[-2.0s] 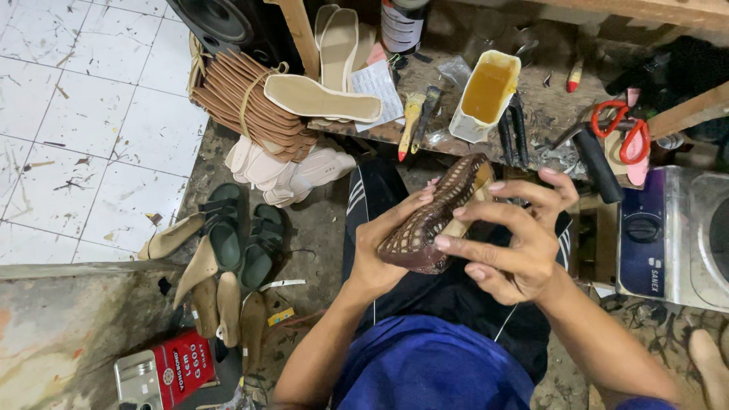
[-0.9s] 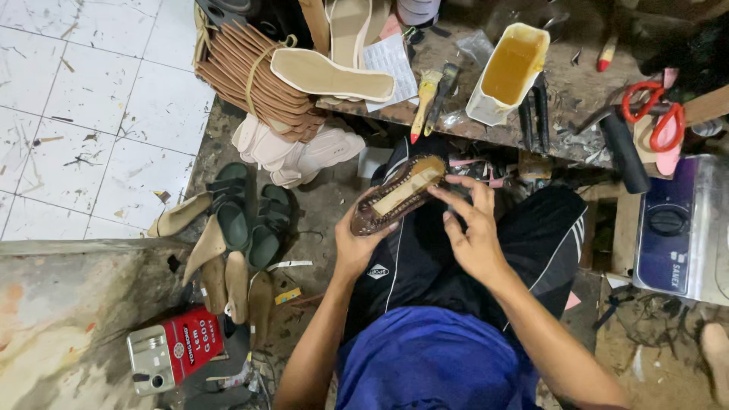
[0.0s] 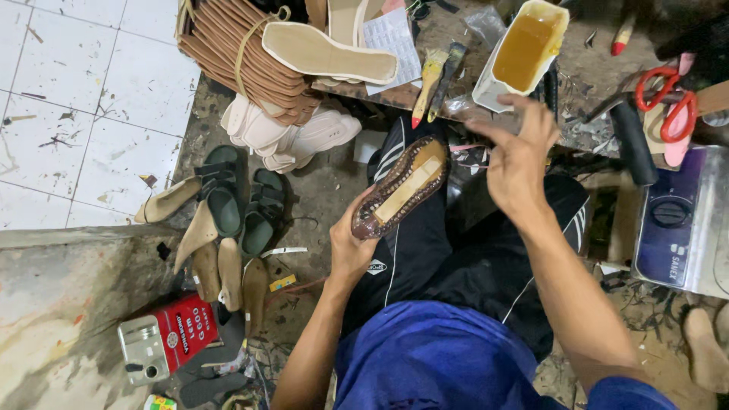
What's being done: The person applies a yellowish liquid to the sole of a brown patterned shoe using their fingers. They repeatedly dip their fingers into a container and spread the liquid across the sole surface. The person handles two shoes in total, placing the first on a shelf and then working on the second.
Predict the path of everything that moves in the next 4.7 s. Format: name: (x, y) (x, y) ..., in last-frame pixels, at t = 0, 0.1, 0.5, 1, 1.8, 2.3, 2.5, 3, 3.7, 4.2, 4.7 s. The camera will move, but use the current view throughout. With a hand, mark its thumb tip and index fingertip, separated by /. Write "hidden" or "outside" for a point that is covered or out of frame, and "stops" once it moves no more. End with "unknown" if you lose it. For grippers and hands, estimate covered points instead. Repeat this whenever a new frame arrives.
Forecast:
brown woven shoe on a last: (400, 188) (401, 187) (399, 188) (399, 189) (398, 190) (399, 191) (400, 190) (398, 186) (407, 77) outside outside
left hand: (383, 223)/(370, 187) (384, 222)/(371, 187) (383, 223)/(370, 189) (380, 225)/(369, 189) (380, 225)/(370, 193) (380, 226)/(371, 190) (379, 225)/(371, 190) (381, 222)/(368, 189) (397, 152)/(381, 118) outside outside
right hand: (502, 154)/(471, 127) (535, 112)/(512, 81) (531, 128)/(512, 117) (452, 195)/(423, 170) (458, 180)/(436, 163) (447, 192)/(416, 176) (460, 170)/(427, 152) (458, 160)/(430, 143) (549, 187)/(556, 158) (551, 237)/(562, 218) (551, 243)/(564, 224)

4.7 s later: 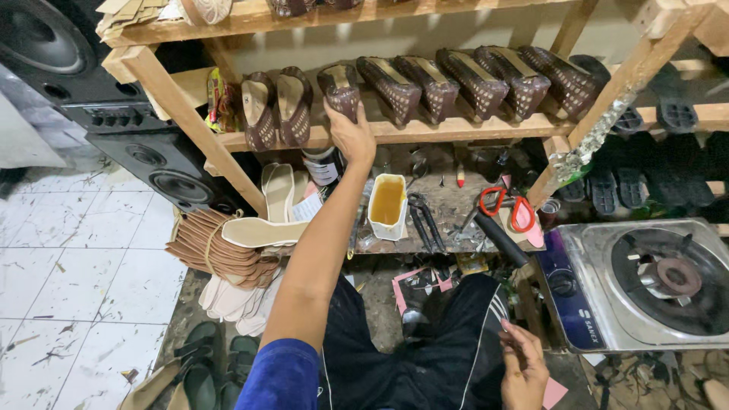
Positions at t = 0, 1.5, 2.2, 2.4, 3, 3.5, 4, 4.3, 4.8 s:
brown woven shoe on a last: (341, 91) (322, 106) stops
brown woven shoe on a last: (294, 106) (294, 106) (300, 92) (299, 100) (373, 357) (379, 362) (366, 290) (337, 281) (324, 345)
right hand: (505, 341)/(505, 318) (472, 323)/(469, 303) (498, 339)/(503, 314) (505, 340)/(510, 315) (424, 359)/(424, 310) (423, 394)/(418, 330) (396, 346)/(442, 279) (413, 300)/(444, 248) (420, 220)/(397, 201)

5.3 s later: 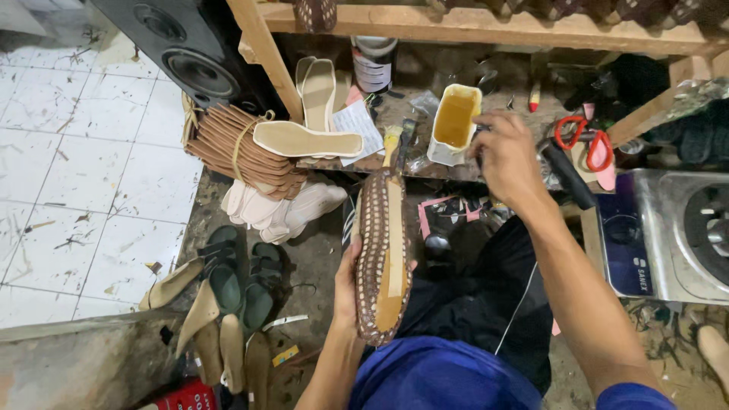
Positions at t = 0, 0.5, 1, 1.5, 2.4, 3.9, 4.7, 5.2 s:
brown woven shoe on a last: (383, 255) (399, 231) (353, 254) (377, 234) (432, 209) (435, 221) (437, 236) (438, 242)
left hand: (352, 241)/(394, 236) (361, 222)/(403, 212) (329, 263)/(318, 249) (368, 265)/(350, 236) (424, 246)/(415, 226) (428, 254)/(418, 221) (430, 263)/(424, 221) (434, 269)/(427, 222)
right hand: (485, 151)/(473, 147) (479, 206)/(469, 167) (469, 151)/(447, 126) (482, 152)/(465, 146) (477, 281)/(445, 232) (478, 291)/(439, 253) stops

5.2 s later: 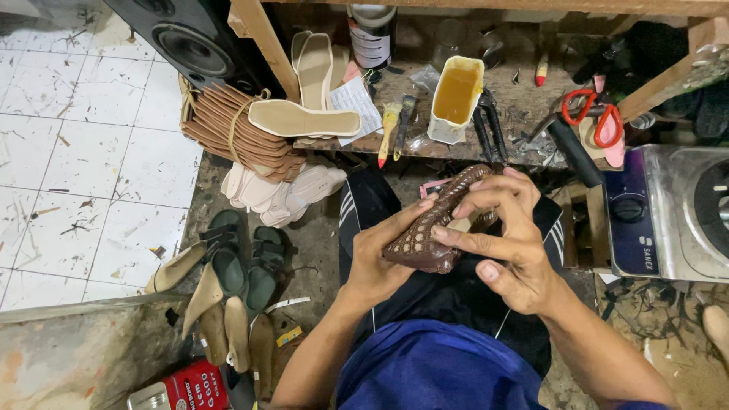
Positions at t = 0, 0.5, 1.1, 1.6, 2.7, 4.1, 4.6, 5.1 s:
brown woven shoe on a last: (437, 222) (434, 231) (437, 236) (435, 236) (436, 234) (424, 224) (402, 215) (385, 247)
left hand: (433, 250)/(425, 202) (434, 254)/(428, 202) (439, 263)/(436, 205) (435, 261)/(432, 203) (437, 267)/(430, 207) (421, 251)/(417, 199) (380, 241)/(371, 192) (333, 221)/(366, 194)
right hand: (477, 270)/(442, 233) (475, 276)/(436, 233) (477, 270)/(448, 236) (475, 267)/(446, 239) (458, 265)/(440, 239) (461, 249)/(435, 230) (475, 166)/(456, 149) (448, 118)/(457, 108)

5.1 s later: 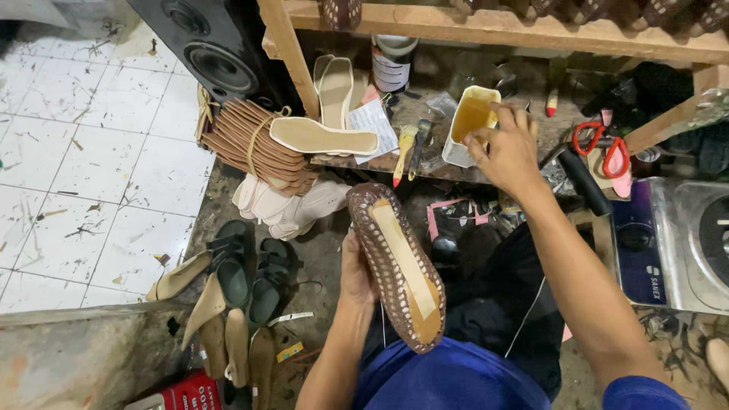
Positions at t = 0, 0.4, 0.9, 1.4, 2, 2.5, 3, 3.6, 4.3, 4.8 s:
brown woven shoe on a last: (398, 265) (422, 257) (420, 258) (423, 266) (428, 277) (428, 277) (422, 278) (403, 269) (419, 267) (417, 272)
left hand: (349, 236)/(380, 212) (392, 237)/(402, 212) (394, 237)/(398, 213) (395, 237)/(407, 213) (395, 236)/(412, 215) (403, 237)/(414, 217) (383, 223)/(416, 220) (375, 232)/(400, 209) (396, 232)/(401, 203) (394, 232)/(403, 203)
right hand: (461, 143)/(470, 134) (487, 252)/(455, 201) (445, 265)/(441, 205) (449, 256)/(439, 209) (454, 255)/(438, 217) (462, 242)/(448, 208) (490, 202)/(468, 188) (490, 148)/(473, 134) (454, 244)/(440, 191) (453, 242)/(437, 200)

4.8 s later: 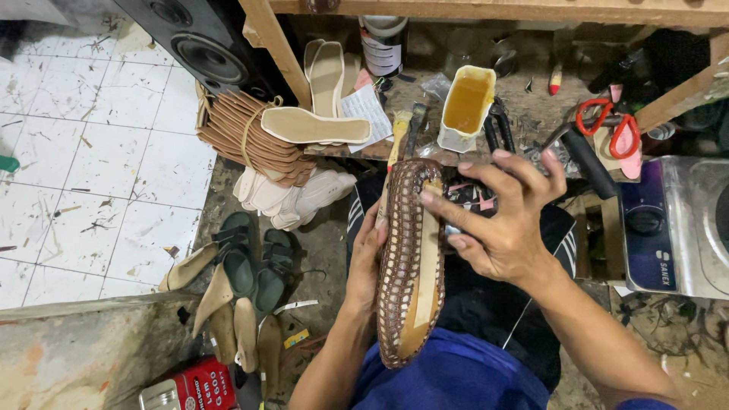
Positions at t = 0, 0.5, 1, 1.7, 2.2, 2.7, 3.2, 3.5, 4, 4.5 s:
left hand: (384, 223)/(397, 192) (386, 223)/(403, 195) (386, 224)/(404, 196) (389, 224)/(403, 195) (388, 223)/(403, 195) (389, 225)/(404, 196) (391, 225)/(406, 196) (390, 228)/(402, 195) (375, 231)/(405, 191) (374, 237)/(405, 201)
right hand: (441, 232)/(426, 189) (444, 246)/(432, 201) (446, 256)/(433, 217) (447, 258)/(432, 226) (449, 257)/(433, 224) (450, 258)/(432, 230) (452, 243)/(433, 215) (452, 220)/(441, 190) (480, 232)/(467, 200) (447, 242)/(435, 201)

